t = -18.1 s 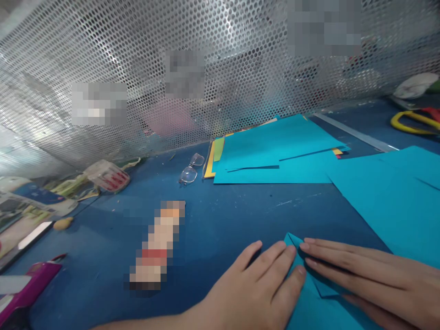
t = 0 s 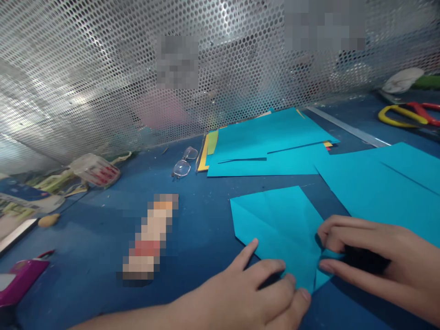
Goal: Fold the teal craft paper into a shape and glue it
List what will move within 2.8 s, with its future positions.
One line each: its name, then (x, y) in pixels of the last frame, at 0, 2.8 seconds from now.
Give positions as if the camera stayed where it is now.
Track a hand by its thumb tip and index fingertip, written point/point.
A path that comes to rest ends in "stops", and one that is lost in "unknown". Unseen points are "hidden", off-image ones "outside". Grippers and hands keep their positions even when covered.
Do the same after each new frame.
left hand: (308, 321)/(303, 295) outside/(315, 274)
right hand: (318, 263)/(331, 266) (329, 252)/(322, 250)

